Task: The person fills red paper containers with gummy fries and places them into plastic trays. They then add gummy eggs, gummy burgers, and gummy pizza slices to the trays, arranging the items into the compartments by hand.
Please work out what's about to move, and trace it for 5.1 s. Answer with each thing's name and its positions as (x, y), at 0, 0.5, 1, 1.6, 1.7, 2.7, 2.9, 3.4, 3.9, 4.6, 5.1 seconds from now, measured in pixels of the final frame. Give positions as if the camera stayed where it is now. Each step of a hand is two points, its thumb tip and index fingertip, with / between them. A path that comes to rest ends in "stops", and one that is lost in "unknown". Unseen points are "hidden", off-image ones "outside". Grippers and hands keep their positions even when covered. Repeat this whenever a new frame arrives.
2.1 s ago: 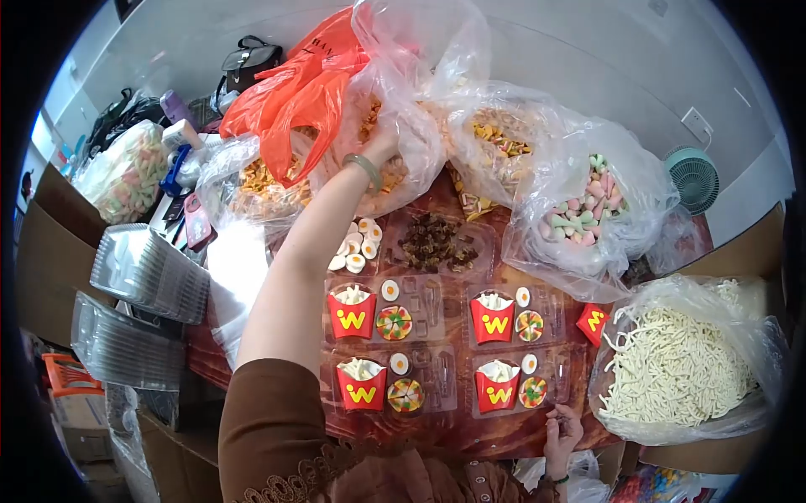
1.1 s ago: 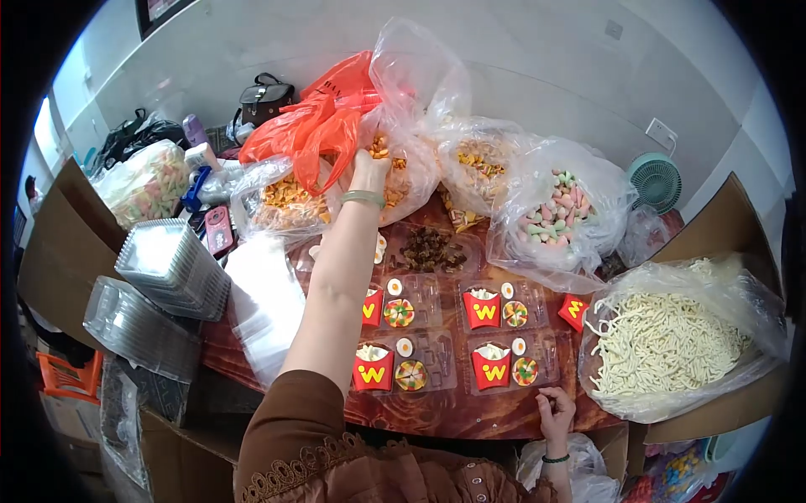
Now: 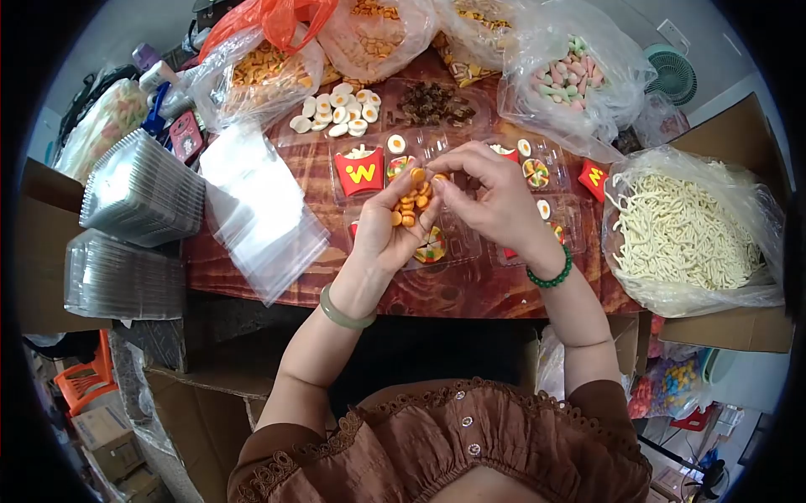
handful of orange gummy burgers: (412, 200) (410, 227) (397, 218) (435, 258) (437, 268) (468, 257) (493, 250) (511, 212) (503, 208) (532, 282) (515, 277)
small orange gummy burger: (440, 179) (424, 139) (413, 139) stops
small orange gummy burger: hidden hidden hidden (447, 231) (453, 191) (438, 204) stops
small orange gummy burger: hidden hidden hidden hidden hidden hidden (509, 252) (539, 142) stops
small orange gummy burger: hidden hidden hidden hidden hidden hidden hidden hidden (524, 197) (585, 213) (553, 206)
left hand: (403, 176)/(419, 163) (408, 199)/(426, 194) (386, 190)/(412, 180) (434, 229)/(452, 225) (437, 237)/(458, 231) (463, 228)/(485, 221) (494, 223)/(514, 221) (520, 186)/(536, 188) (510, 182)/(529, 182) (548, 254)/(562, 259) (529, 250)/(543, 254)
right hand: (445, 187)/(438, 168) (421, 145)/(427, 136) (403, 157)/(403, 149) (453, 241)/(444, 228) (451, 202)/(455, 195) (493, 252)/(484, 241) (517, 251)/(511, 240) (544, 142)/(545, 141) (542, 177)/(538, 168) (584, 218)/(589, 218) (557, 204)/(560, 199)

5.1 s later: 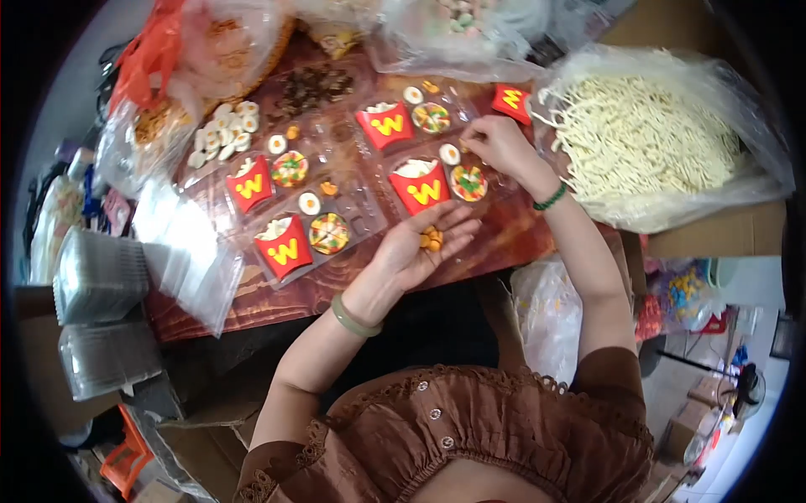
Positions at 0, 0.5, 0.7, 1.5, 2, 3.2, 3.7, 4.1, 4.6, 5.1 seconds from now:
handful of yellow gummy hot dogs: hidden hidden hidden hidden outside (407, 242) (408, 238) (399, 231) (400, 240) (401, 243)
yellow striped gummy hot dog: hidden hidden hidden hidden hidden (430, 230) (443, 96) (443, 101) (466, 99) (453, 101)
left hand: (437, 204)/(458, 204) (185, 16)/outside outside outside outside (399, 210)/(426, 211) (407, 204)/(431, 204) (389, 199)/(429, 199) (394, 210)/(427, 210) (392, 207)/(426, 210)
right hand: (467, 142)/(470, 135) (500, 164)/(500, 157) (497, 163)/(494, 154) (545, 209)/(547, 201) (543, 212)/(541, 203) (457, 245)/(443, 237) (442, 94)/(449, 93) (444, 99)/(446, 96) (467, 99)/(468, 93) (413, 195)/(401, 188)

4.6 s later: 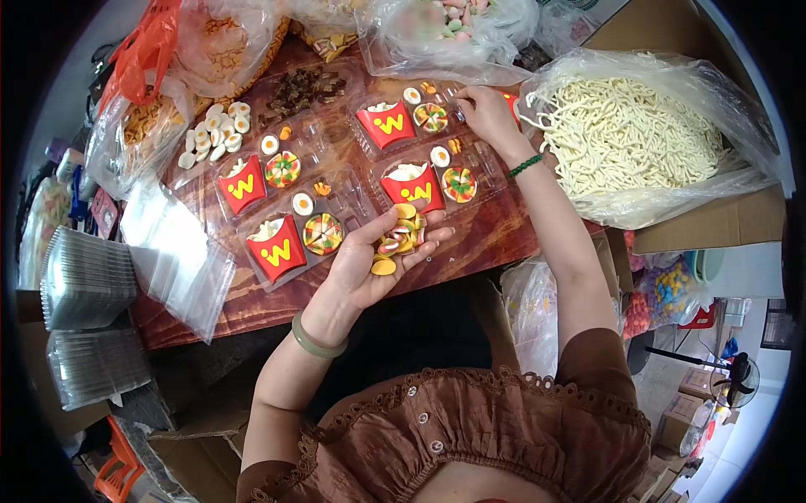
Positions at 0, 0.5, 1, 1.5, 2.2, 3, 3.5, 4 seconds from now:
handful of yellow gummy hot dogs: (398, 238) (399, 240) (416, 244) (407, 242) (400, 237) (337, 239) (303, 240) (270, 242)
yellow striped gummy hot dog: (405, 210) (405, 206) (483, 148) (466, 164) hidden hidden hidden hidden
yellow striped gummy hot dog: hidden hidden hidden hidden hidden (344, 190) (311, 179) (270, 171)
left hand: (392, 207)/(423, 207) (390, 203)/(423, 207) (416, 209)/(444, 211) (406, 211)/(423, 208) (390, 203)/(419, 200) (331, 197)/(349, 197) (301, 198)/(313, 204) (246, 201)/(266, 187)
right hand: (458, 102)/(459, 96) (412, 191)/(399, 186) (485, 144)/(489, 142) (468, 163)/(471, 156) (456, 169)/(455, 161) (343, 189)/(341, 183) (318, 178)/(314, 168) (266, 172)/(270, 167)

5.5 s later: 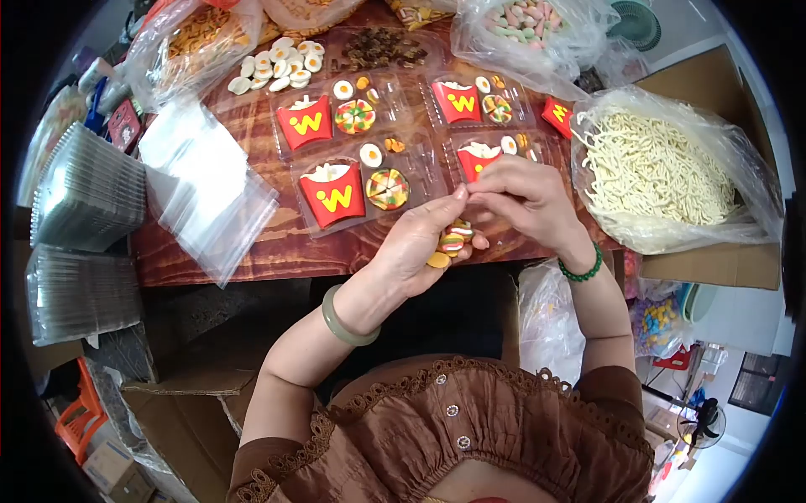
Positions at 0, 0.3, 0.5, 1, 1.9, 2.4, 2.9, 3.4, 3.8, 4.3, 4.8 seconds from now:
handful of yellow gummy hot dogs: (451, 243) (467, 254) (478, 252) (423, 237) (384, 230) (384, 235) (385, 235) (385, 233) (397, 205) (454, 222) (466, 251)
yellow striped gummy hot dog: hidden hidden hidden (432, 224) (390, 107) (404, 161) stops
left hand: (456, 189)/(482, 204) (466, 202)/(503, 213) (478, 205)/(511, 213) (411, 195)/(444, 192) (377, 194)/(397, 186) (379, 201)/(398, 193) (379, 201)/(399, 192) (379, 201)/(397, 192) (396, 163)/(410, 155) (460, 185)/(472, 186) (470, 202)/(489, 217)
right hand: (483, 203)/(477, 190) (585, 284)/(596, 288) (559, 257)/(560, 242) (448, 223)/(441, 208) (394, 113)/(400, 107) (409, 166)/(417, 159) (409, 161)/(416, 155) (398, 140)/(404, 134) (412, 157)/(410, 153) (571, 203)/(564, 191) (580, 271)/(579, 270)

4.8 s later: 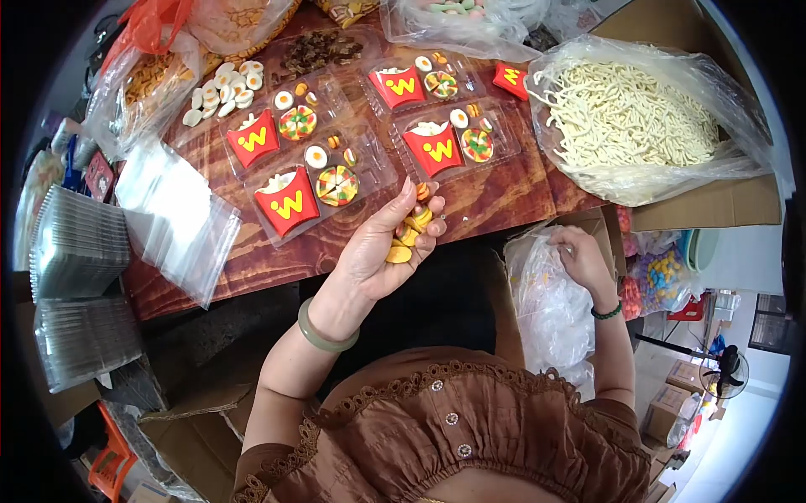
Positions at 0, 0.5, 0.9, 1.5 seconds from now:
handful of yellow gummy hot dogs: (409, 233) (397, 232) (344, 226) (291, 154)
left hand: (403, 182)/(427, 193) (381, 178)/(414, 188) (325, 179)/(356, 179) (270, 124)/(297, 113)
right hand: (560, 234)/(560, 234) (458, 194)/(449, 174) (342, 143)/(340, 135) (395, 126)/(387, 116)

